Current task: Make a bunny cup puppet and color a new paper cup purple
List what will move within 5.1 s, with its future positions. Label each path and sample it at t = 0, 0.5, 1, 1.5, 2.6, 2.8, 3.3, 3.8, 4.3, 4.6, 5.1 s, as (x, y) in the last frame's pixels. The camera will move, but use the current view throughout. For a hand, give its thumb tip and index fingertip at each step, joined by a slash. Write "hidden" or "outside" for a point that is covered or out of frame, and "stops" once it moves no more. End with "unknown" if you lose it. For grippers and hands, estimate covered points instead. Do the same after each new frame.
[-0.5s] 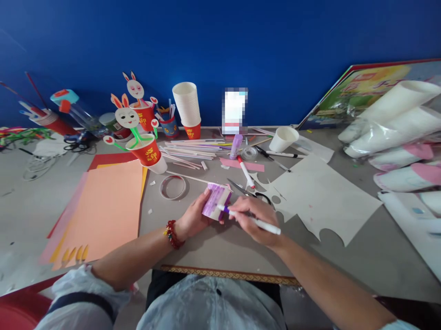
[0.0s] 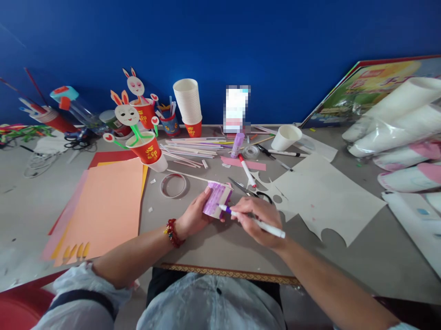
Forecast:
white marker with purple tip: (253, 221) (247, 229) (252, 222) (249, 221) (256, 210) (249, 226) (254, 214) (250, 223) (253, 221) (252, 221) (255, 213)
right hand: (237, 215)/(231, 217) (233, 223)/(228, 226) (236, 218)/(231, 221) (237, 213)/(232, 214) (239, 208)/(234, 208) (237, 213)/(231, 216) (237, 212)/(232, 214) (235, 216)/(230, 220) (240, 215)/(235, 211) (238, 214)/(233, 214) (241, 208)/(236, 209)

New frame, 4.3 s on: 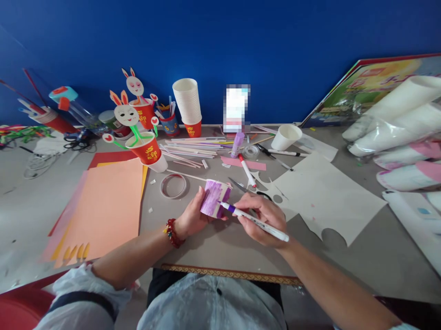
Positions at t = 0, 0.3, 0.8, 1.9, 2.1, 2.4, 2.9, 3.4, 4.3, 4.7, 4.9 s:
white marker with purple tip: (254, 221) (253, 221) (256, 213) (256, 216) (256, 215) (255, 217) (257, 210) (258, 210) (253, 223) (255, 215) (252, 224)
right hand: (240, 215)/(236, 211) (239, 214)/(234, 214) (241, 208)/(236, 209) (242, 209)/(238, 208) (243, 207)/(240, 207) (242, 208)/(239, 208) (243, 208)/(239, 208) (242, 207)/(240, 208) (239, 216)/(234, 218) stops

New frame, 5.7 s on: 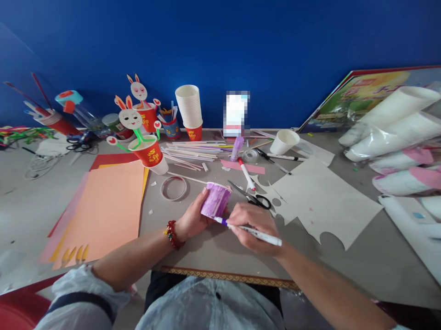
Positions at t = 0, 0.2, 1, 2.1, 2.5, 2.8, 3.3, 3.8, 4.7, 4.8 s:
white marker with purple tip: (248, 230) (250, 222) (251, 230) (246, 236) (251, 229) (250, 229) (248, 236) (247, 233) (248, 229) (245, 236)
right hand: (236, 221)/(231, 224) (235, 221)/(231, 224) (236, 223)/(231, 227) (233, 225)/(230, 231) (233, 224)/(229, 228) (233, 225)/(229, 230) stops

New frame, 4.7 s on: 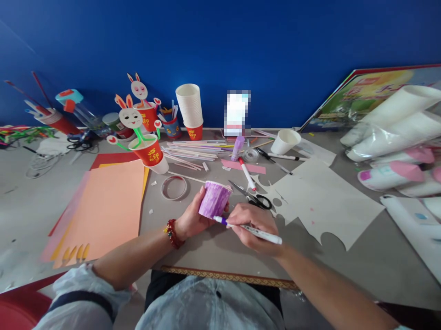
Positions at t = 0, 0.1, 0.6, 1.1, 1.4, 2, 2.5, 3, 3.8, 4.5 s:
white marker with purple tip: (248, 229) (245, 236) (255, 223) (252, 228) (254, 227) (259, 220) (261, 213) (250, 232) (251, 231) (248, 237)
left hand: (204, 185)/(226, 198) (204, 185)/(227, 196) (204, 186)/(228, 197) (208, 188)/(229, 190) (208, 188)/(229, 190) (212, 191)/(229, 190) (215, 193)/(229, 190) (214, 193)/(227, 190) (211, 194)/(211, 181) (215, 197)/(211, 183)
right hand: (233, 226)/(229, 230) (232, 228)/(229, 233) (237, 222)/(233, 224) (240, 218)/(235, 219) (241, 216)/(237, 220) (246, 211)/(240, 212) (246, 209)/(241, 210) (239, 220)/(235, 224) (233, 226)/(226, 222) (230, 227)/(225, 228)

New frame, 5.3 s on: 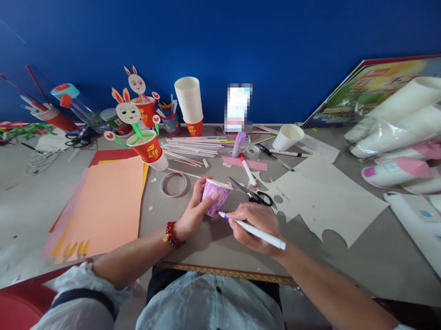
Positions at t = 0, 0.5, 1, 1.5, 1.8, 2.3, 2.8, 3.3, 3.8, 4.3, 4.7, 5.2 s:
white marker with purple tip: (252, 229) (255, 226) (258, 220) (259, 221) (262, 218) (265, 212) (264, 217) (269, 216) (264, 216) (261, 219) stops
left hand: (214, 193)/(212, 180) (215, 193)/(212, 180) (214, 192)/(212, 180) (215, 193)/(212, 180) (214, 193)/(212, 180) (215, 193)/(213, 181) (215, 194)/(213, 181) (214, 193)/(215, 180) (216, 199)/(212, 178) (222, 204)/(214, 180) (228, 210)/(216, 183) (227, 207)/(216, 183)
right hand: (234, 217)/(228, 220) (236, 214)/(232, 216) (241, 209)/(235, 212) (240, 210)/(236, 213) (244, 207)/(238, 210) (248, 201)/(243, 202) (246, 205)/(240, 207) (250, 206)/(244, 203) (247, 208)/(242, 205) (244, 209)/(239, 205) stops

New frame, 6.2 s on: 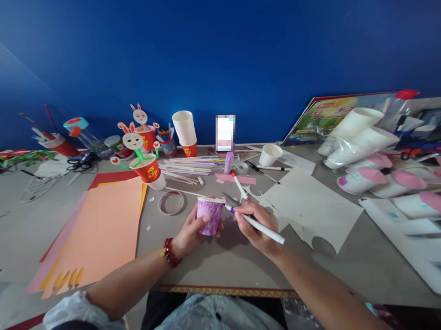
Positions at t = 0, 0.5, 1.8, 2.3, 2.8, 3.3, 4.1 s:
white marker with purple tip: (255, 224) (257, 227) (249, 232) (254, 224) (255, 225) (255, 226) (248, 232)
left hand: (209, 215)/(215, 198) (211, 213)/(210, 194) (220, 220)/(205, 200) (216, 218)/(203, 200) (214, 217)/(203, 201) (216, 218)/(205, 201) (221, 223)/(208, 202)
right hand: (239, 213)/(236, 214) (241, 217)/(236, 217) (234, 221)/(230, 220) (239, 214)/(236, 215) (240, 215)/(236, 217) (239, 217)/(235, 217) (233, 222)/(229, 221)

